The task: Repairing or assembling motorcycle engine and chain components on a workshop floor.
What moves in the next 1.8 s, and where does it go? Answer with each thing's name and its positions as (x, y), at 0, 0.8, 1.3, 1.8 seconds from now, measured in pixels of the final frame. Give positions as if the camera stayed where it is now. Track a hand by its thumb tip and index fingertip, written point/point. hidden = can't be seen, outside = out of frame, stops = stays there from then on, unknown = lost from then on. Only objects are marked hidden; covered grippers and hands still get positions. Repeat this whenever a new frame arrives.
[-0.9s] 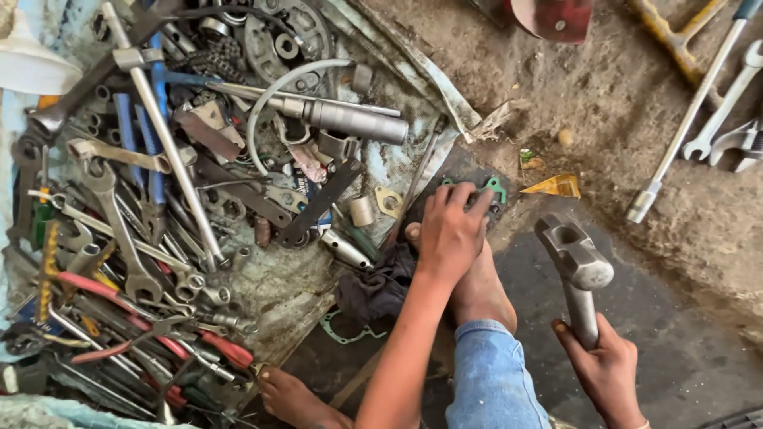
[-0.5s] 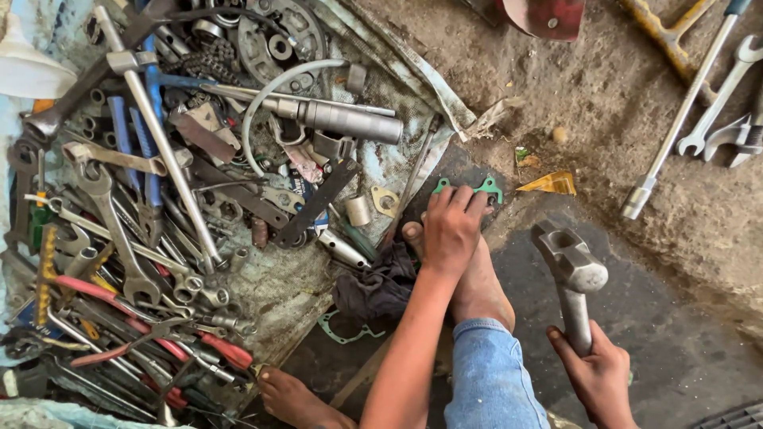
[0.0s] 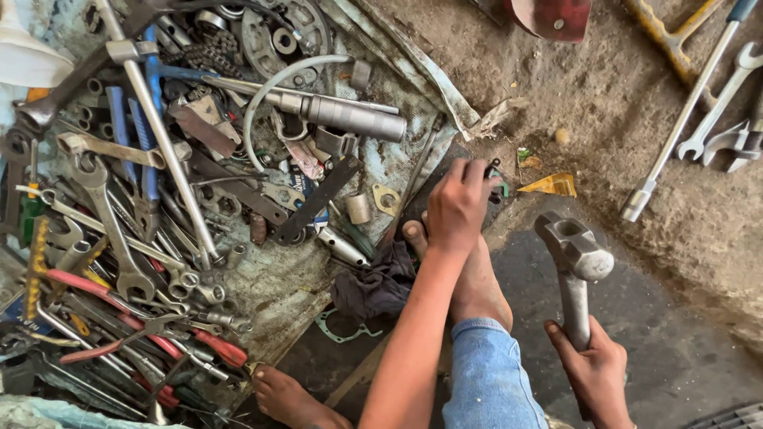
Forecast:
steel hammer: (573, 274) (570, 280) (568, 276) (546, 259)
green gasket: (494, 184) (476, 178) stops
left hand: (501, 175)/(482, 167) (459, 203)/(468, 186) (454, 210)/(455, 194) (449, 209)/(455, 189)
right hand: (550, 325)/(563, 331) (552, 335)/(569, 345) (547, 330)/(564, 339) (531, 312)/(556, 323)

